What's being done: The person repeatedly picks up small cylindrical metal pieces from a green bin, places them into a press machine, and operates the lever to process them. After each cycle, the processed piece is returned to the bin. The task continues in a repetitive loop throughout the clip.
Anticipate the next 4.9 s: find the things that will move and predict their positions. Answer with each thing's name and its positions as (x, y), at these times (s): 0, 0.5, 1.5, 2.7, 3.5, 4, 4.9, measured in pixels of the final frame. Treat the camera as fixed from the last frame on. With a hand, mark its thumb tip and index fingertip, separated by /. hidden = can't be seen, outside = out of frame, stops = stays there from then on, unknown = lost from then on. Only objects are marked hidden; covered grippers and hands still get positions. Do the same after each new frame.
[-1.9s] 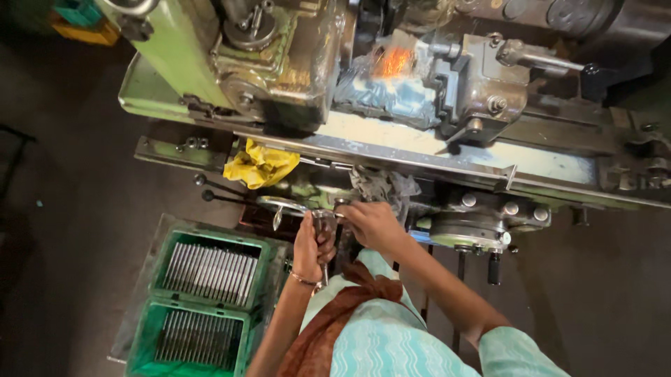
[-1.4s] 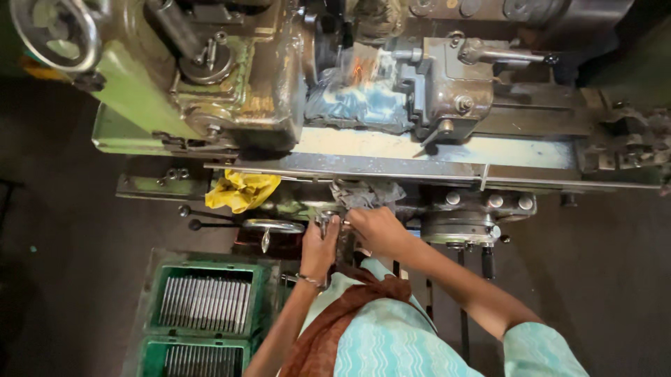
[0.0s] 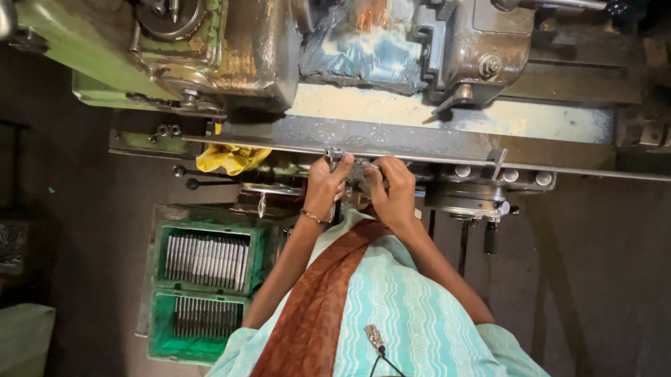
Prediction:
steel rod: (335, 199) (340, 196) (339, 179) (364, 93) (368, 84) (367, 66) (360, 37)
steel rod: hidden hidden (382, 44) (382, 44) (382, 44) (382, 44) (374, 22)
steel lever with black knob: (566, 3) (566, 3) (566, 3) (554, 89) (551, 79) (521, 91) (538, 87)
metal ring clamp: (334, 155) (337, 149) (344, 137) (354, 59) (351, 57) (340, 48) (320, 31)
metal ring clamp: hidden hidden (353, 49) (353, 49) (353, 49) (353, 49) (371, 8)
left hand: (349, 156)/(342, 171) (349, 149)/(347, 170) (354, 137)/(347, 159) (365, 62)/(366, 62) (370, 66)/(365, 60) (354, 37)/(353, 37) (344, 14)/(347, 13)
right hand: (369, 167)/(376, 172) (372, 161)/(377, 167) (374, 146)/(387, 157) (563, 105)/(590, 104) (579, 107)/(588, 102) (546, 109)/(560, 113) (569, 108)/(573, 103)

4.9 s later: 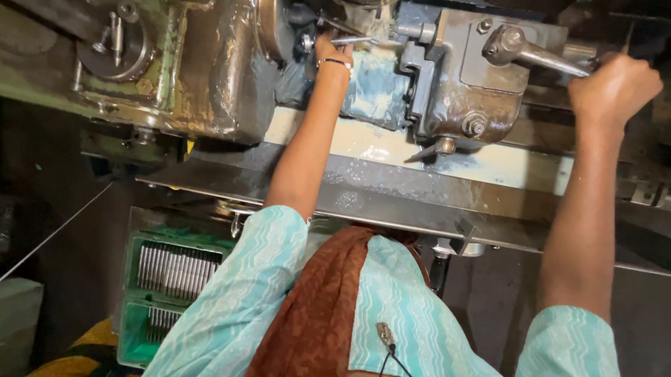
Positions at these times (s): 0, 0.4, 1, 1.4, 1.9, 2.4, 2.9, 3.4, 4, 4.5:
steel rod: (346, 41) (351, 34) (369, 27) (370, 25) (368, 38) (351, 52) hidden hidden hidden hidden
steel rod: (344, 27) (351, 21) (369, 12) (368, 33) (365, 50) (319, 107) (168, 320) (217, 323) (213, 332) (265, 317)
steel lever with black knob: (554, 62) (559, 54) (559, 67) (556, 69) (557, 69) (553, 45) hidden hidden hidden hidden
metal ring clamp: (306, 42) (312, 33) (329, 31) (339, 22) (333, 37) hidden hidden hidden hidden hidden
metal ring clamp: (321, 20) (326, 7) (343, 0) (335, 28) (325, 60) (277, 102) (161, 325) (178, 360) (201, 362) (184, 332)
left hand: (328, 20)/(331, 18) (337, 16)/(331, 10) (350, 10)/(354, 6) (349, 20)/(351, 16) (340, 44)/(346, 40) (310, 72)/(316, 72) (234, 248)/(229, 245) (289, 249)/(288, 260) (305, 261)/(298, 264) (298, 234)/(308, 237)
right hand: (596, 81)/(599, 73) (600, 78)/(601, 68) (593, 92)/(602, 80) (589, 102)/(594, 93) (586, 90)/(638, 77) (504, 223)/(513, 225) (415, 190)/(417, 191) (306, 250)/(302, 258) (332, 237)/(336, 245) (294, 226)/(294, 218)

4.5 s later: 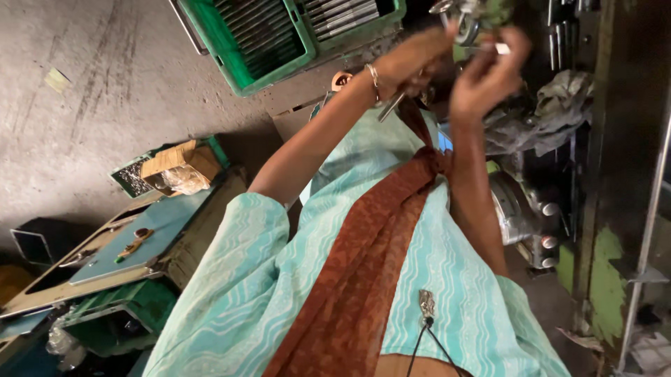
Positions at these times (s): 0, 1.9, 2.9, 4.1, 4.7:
steel rod: hidden hidden (456, 95) (455, 127) (482, 125)
small metal key wrench: (482, 48) hidden (533, 74) hidden (557, 92)
metal ring clamp: (453, 23) hidden (503, 55) (495, 164) (533, 75)
left hand: (436, 37)/(426, 49) (319, 63)/(317, 61) (502, 59)/(506, 49) (481, 181)/(513, 152) (520, 62)/(495, 107)
right hand: (496, 41)/(502, 33) (510, 174)/(511, 175) (545, 78)/(540, 75) (499, 150)/(500, 153) (578, 106)/(580, 103)

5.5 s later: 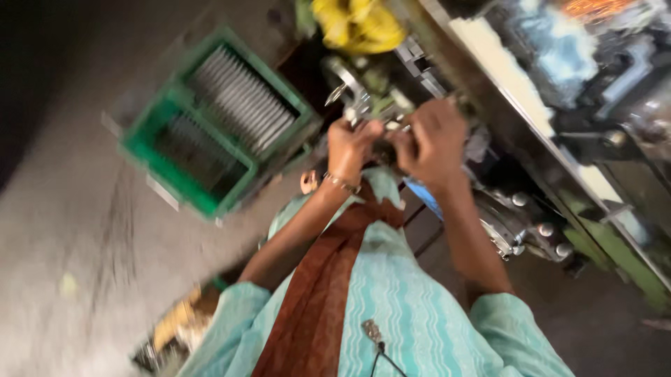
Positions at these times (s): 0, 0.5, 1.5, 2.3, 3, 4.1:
steel rod: (351, 141) (380, 137) (386, 150) (406, 125) (435, 77) (424, 11)
steel lever with black knob: hidden (650, 112) (650, 112) (650, 112) (650, 112) (600, 102)
small metal key wrench: (398, 126) (427, 106) (440, 123) (456, 116) (607, 133) hidden
metal ring clamp: (356, 115) (390, 93) (409, 102) (425, 95) (459, 25) hidden
left hand: (380, 121)/(370, 129) (397, 102)/(400, 122) (426, 107)/(402, 128) (437, 101)/(412, 123) (461, 40)/(455, 48) outside
right hand: (397, 129)/(412, 125) (426, 115)/(433, 126) (450, 125)/(453, 131) (466, 119)/(465, 131) (604, 144)/(601, 150) (600, 130)/(612, 122)

